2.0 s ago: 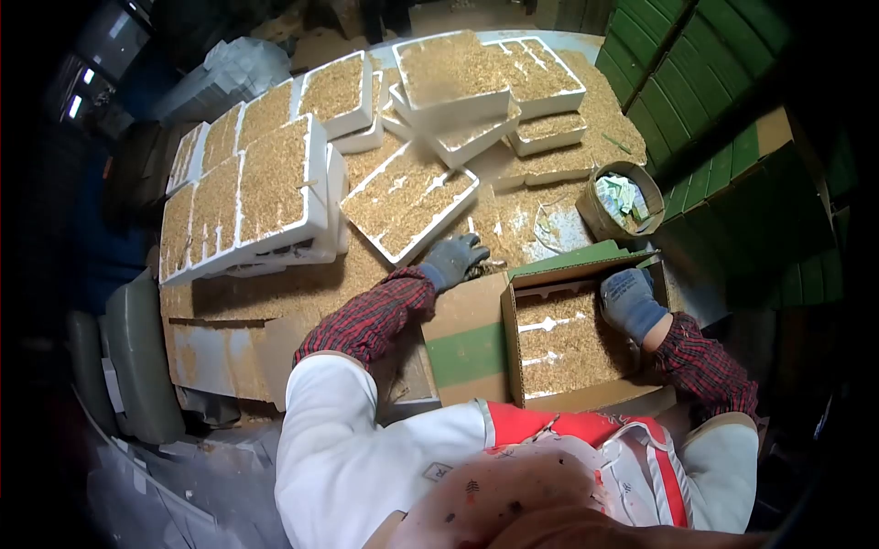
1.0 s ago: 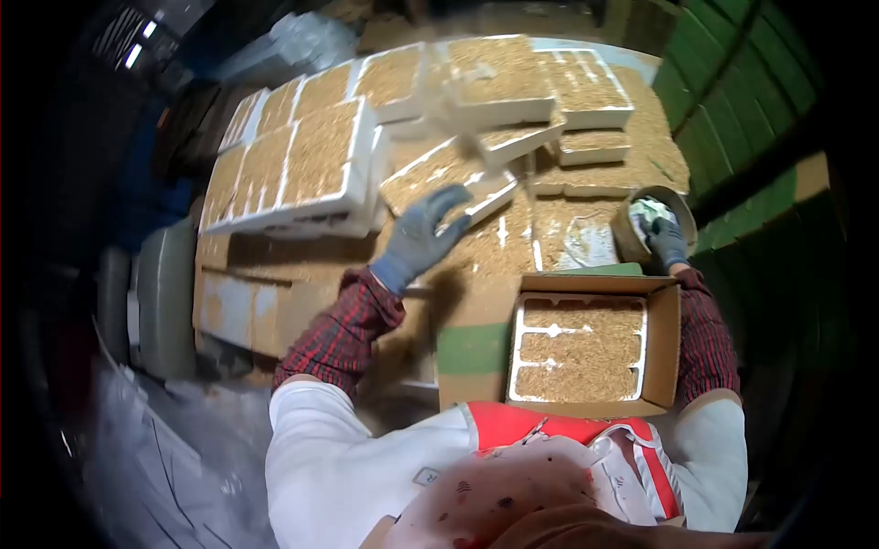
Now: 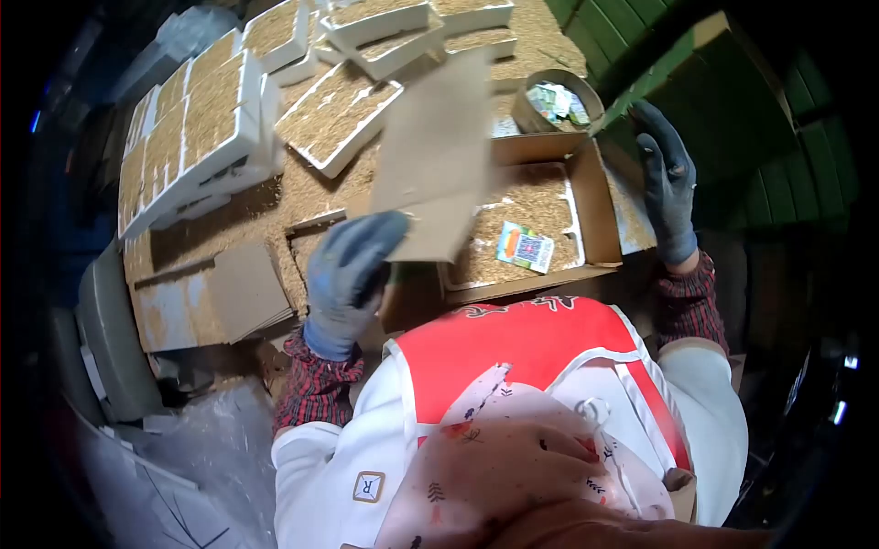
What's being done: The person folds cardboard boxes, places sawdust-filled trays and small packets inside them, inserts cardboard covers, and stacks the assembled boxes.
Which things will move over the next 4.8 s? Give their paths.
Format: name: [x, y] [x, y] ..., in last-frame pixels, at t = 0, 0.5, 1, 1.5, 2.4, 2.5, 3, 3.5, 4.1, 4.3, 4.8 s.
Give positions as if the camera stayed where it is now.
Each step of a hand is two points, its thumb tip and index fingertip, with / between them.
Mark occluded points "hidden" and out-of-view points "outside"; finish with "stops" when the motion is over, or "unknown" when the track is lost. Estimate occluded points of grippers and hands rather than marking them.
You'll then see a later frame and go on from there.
green and brown cardboard box: [536, 213] [536, 213] [524, 217] [707, 126] [747, 59] [752, 66] [759, 60] stops
green and brown cardboard box: [392, 240] [392, 240] [392, 240] [392, 240] [392, 240] [392, 240] [392, 240] [494, 223] [536, 222] [513, 219] [515, 221]
brown cardboard cover sheet: [434, 158] [527, 212] [524, 229] [707, 155] hidden hidden hidden hidden hidden hidden hidden
left hand: [376, 254]/[391, 229] [477, 281]/[514, 246] [420, 221]/[418, 208] [562, 116]/[563, 83] [720, 67]/[701, 35] [726, 75]/[709, 39] [651, 121]/[643, 67] [475, 304]/[482, 267] [533, 271]/[528, 212] [489, 223]/[490, 182] [540, 209]/[546, 159]
right hand: [635, 147]/[639, 114] [555, 260]/[558, 242] [583, 195]/[573, 180] [769, 190]/[771, 154] [789, 130]/[780, 115] [787, 127]/[776, 113] [725, 194]/[719, 180] [572, 247]/[582, 226] [594, 119]/[594, 96] [593, 125]/[595, 103] [527, 187]/[526, 149]

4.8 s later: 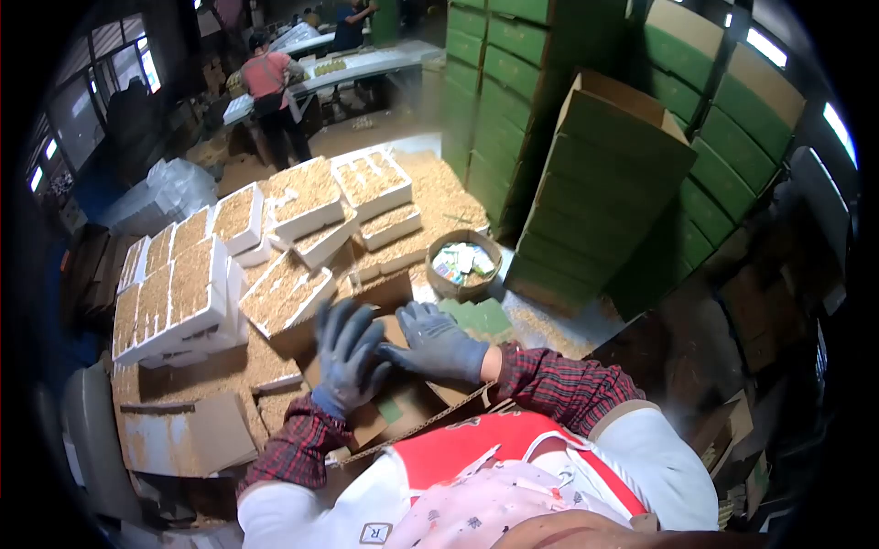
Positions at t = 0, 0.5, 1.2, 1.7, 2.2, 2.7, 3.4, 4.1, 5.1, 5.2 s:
green and brown cardboard box: [398, 371] [378, 370] [377, 388] [368, 376] [373, 374] [374, 374] [376, 402] [393, 388] stops
white foam tray of sawdust: [371, 181] [371, 181] [371, 181] [371, 181] [370, 179] [388, 188] [393, 378] [396, 393] [396, 379] [396, 379]
brown cardboard cover sheet: [222, 431] [222, 431] [222, 431] [222, 431] [222, 431] [222, 431] [222, 431] [220, 427] [294, 303] [352, 301]
small colorful packet: hidden hidden hidden hidden hidden hidden hidden hidden [445, 264] [411, 333]
left hand: [387, 357]/[381, 323] [361, 364]/[377, 357] [310, 378]/[322, 371] [304, 368]/[290, 357] [305, 367]/[293, 358] [302, 362]/[293, 353] [304, 363]/[300, 350] [240, 410]/[223, 403] [266, 370]/[258, 347] [306, 371]/[311, 350]
right hand: [397, 343]/[396, 315] [429, 354]/[433, 314] [358, 302]/[381, 309] [397, 180]/[411, 186] [395, 174]/[406, 184] [416, 199]/[413, 195] [426, 301]/[417, 304] [436, 354]/[431, 347] [458, 276]/[455, 262] [446, 335]/[446, 321]

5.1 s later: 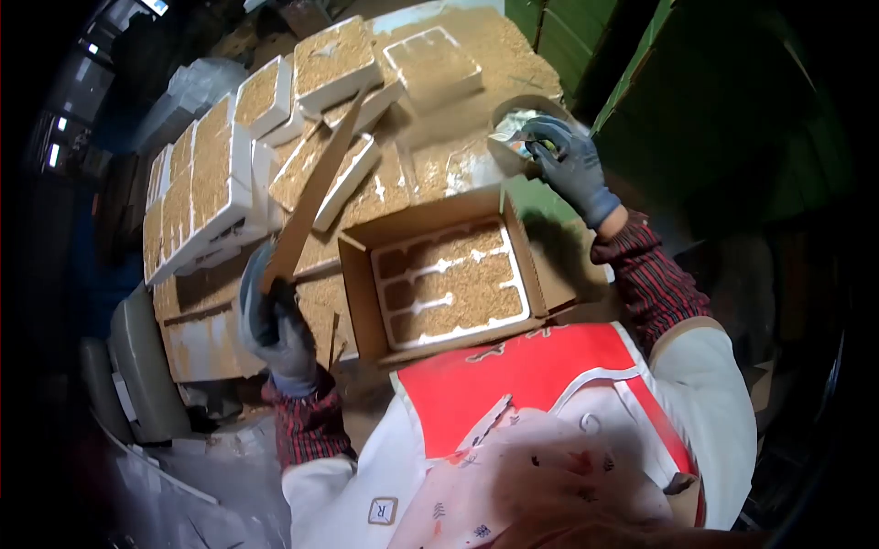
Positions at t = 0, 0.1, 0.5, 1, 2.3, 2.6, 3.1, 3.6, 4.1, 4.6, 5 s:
green and brown cardboard box: [556, 247] [556, 247] [556, 247] [556, 247] [556, 247] [462, 273] [457, 257] [410, 237] [421, 281] [420, 268] [400, 262]
brown cardboard cover sheet: [313, 192] [390, 185] [440, 289] [437, 288] hidden hidden hidden hidden hidden hidden hidden
small colorful packet: [515, 136] [468, 225] hidden hidden hidden hidden hidden hidden hidden hidden hidden
left hand: [278, 290]/[267, 261] [327, 287]/[333, 260] [399, 330]/[414, 322] [383, 291]/[370, 277] [642, 96]/[606, 34] [432, 322]/[385, 283] [420, 359]/[429, 321] [414, 326]/[412, 268] [369, 295]/[374, 245] [460, 252]/[466, 225] [391, 233]/[427, 236]
right hand: [531, 153]/[528, 135] [514, 232]/[516, 213] [482, 321]/[476, 300] [489, 269]/[503, 232] [827, 141]/[823, 128] [580, 248]/[590, 229] [578, 183]/[566, 169] [532, 146]/[515, 135] [505, 172]/[489, 137] [538, 262]/[505, 197] [489, 272]/[488, 198]

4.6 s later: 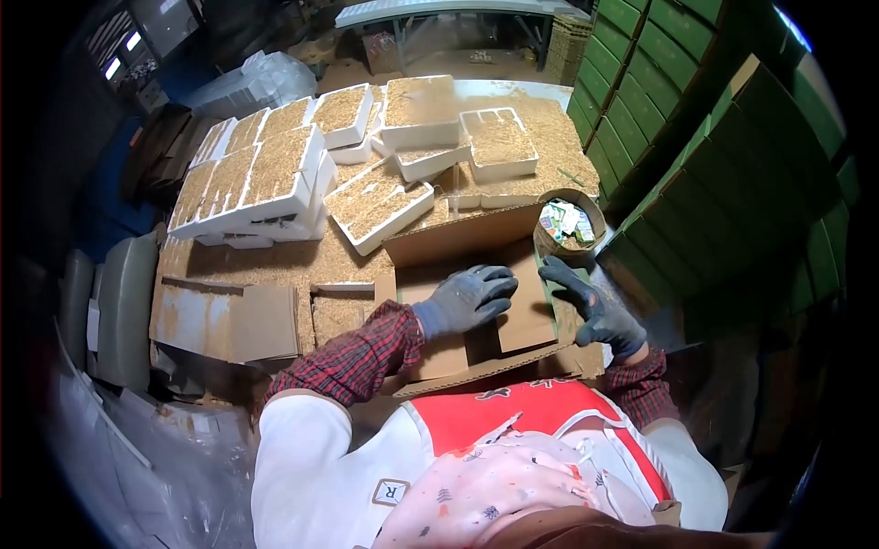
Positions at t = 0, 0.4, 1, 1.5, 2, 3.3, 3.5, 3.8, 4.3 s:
green and brown cardboard box: [474, 302] [452, 295] [463, 312] [463, 309] [465, 316] [481, 330] stops
white foam tray of sawdust: [499, 140] [499, 140] [499, 140] [497, 139] [514, 147] [477, 337] [482, 331] stops
brown cardboard cover sheet: [264, 321] [264, 321] [264, 321] [264, 321] [264, 321] [266, 316] [266, 317] [264, 315] [350, 223]
left hand: [503, 301]/[511, 281] [451, 270]/[476, 282] [391, 294]/[397, 295] [406, 301]/[387, 276] [405, 302]/[385, 279] [297, 315]/[261, 308] [294, 312]/[274, 308] [279, 306]/[268, 307] [322, 273]/[315, 253]
right hand: [570, 317]/[552, 264] [524, 322]/[533, 264] [517, 247]/[516, 236] [522, 145]/[543, 153] [545, 161]/[541, 156] [500, 304]/[499, 297] [546, 207]/[553, 204] [562, 218]/[566, 215] [588, 220]/[588, 213]

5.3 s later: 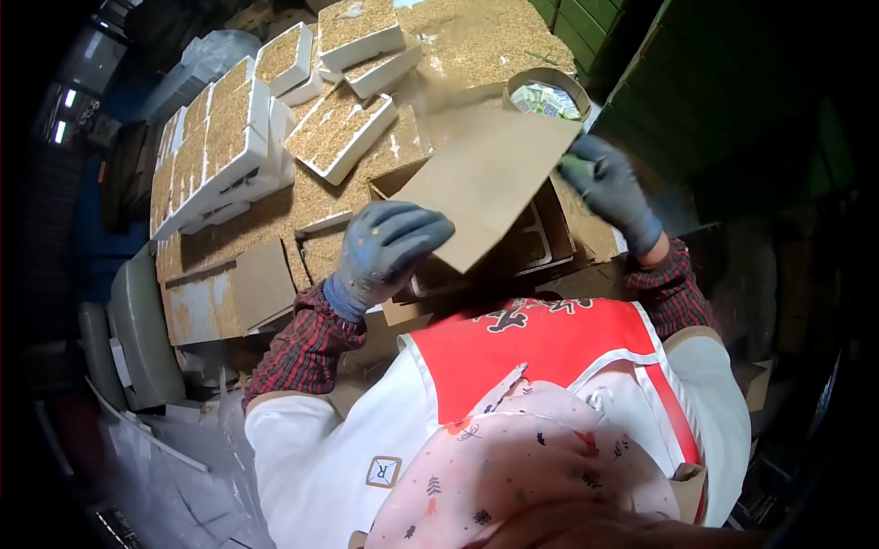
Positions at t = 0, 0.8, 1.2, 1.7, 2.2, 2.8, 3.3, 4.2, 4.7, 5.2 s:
green and brown cardboard box: [481, 240] [473, 223] [480, 198] hidden hidden hidden hidden hidden hidden hidden
green and brown cardboard box: [584, 233] [584, 233] [584, 233] [584, 233] [584, 233] [505, 211] [471, 234] [482, 202] [515, 218] [520, 210]
brown cardboard cover sheet: [483, 185] [488, 218] [488, 218] hidden hidden hidden hidden hidden hidden hidden
round basket of packets: [545, 100] [545, 100] [545, 100] [545, 100] [545, 100] [545, 100] [494, 109] [465, 116] stops
left hand: [416, 246]/[437, 229] [406, 213]/[413, 193] [427, 209]/[415, 187] unknown
right hand: [567, 168]/[564, 149] [563, 172]/[560, 167] [552, 203]/[568, 160] unknown

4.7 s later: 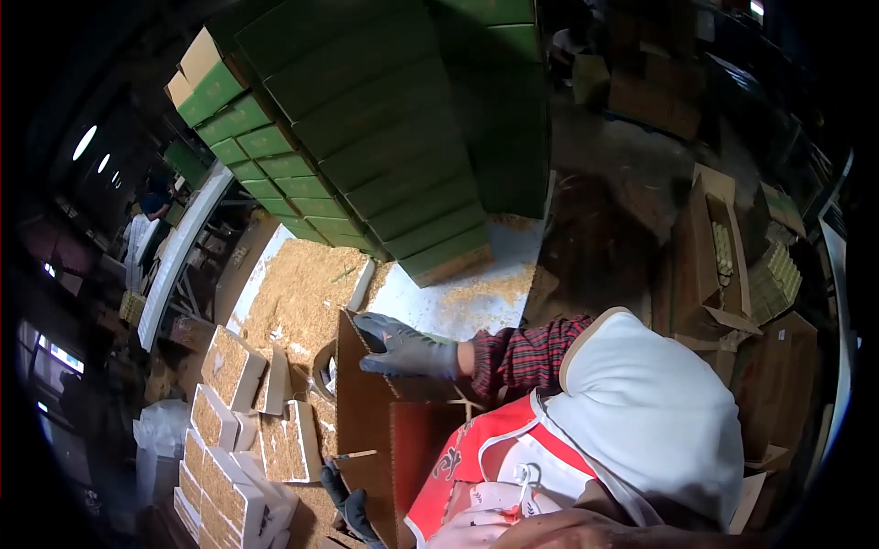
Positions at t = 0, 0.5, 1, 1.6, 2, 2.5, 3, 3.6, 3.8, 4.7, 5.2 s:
green and brown cardboard box: [391, 425] [395, 414] [393, 430] [402, 432] [408, 426] [406, 424] [402, 419] [427, 405] [421, 413] [413, 401] [413, 401]
white foam tray of sawdust: [336, 277] [336, 277] [336, 277] [342, 274] [361, 285] [356, 278] [310, 269] [384, 401] [403, 413] [420, 410] [420, 410]
brown cardboard cover sheet: outside outside outside outside outside outside outside outside outside outside [273, 530]
left hand: [345, 489]/[328, 470] [390, 417]/[393, 401] [361, 454]/[359, 445] [362, 475]/[346, 471] [366, 475]/[349, 473] [362, 472]/[344, 471] [352, 465]/[338, 466] [347, 459]/[335, 455] [352, 458]/[342, 455] outside outside
right hand: [358, 371]/[354, 320] [438, 394]/[396, 362] [368, 345]/[357, 351] [356, 299]/[353, 293] [395, 309]/[395, 303] [369, 277]/[380, 279] [330, 262]/[326, 269] [371, 366]/[358, 349] [392, 383]/[370, 353] [332, 385]/[331, 381] [308, 360]/[307, 362]

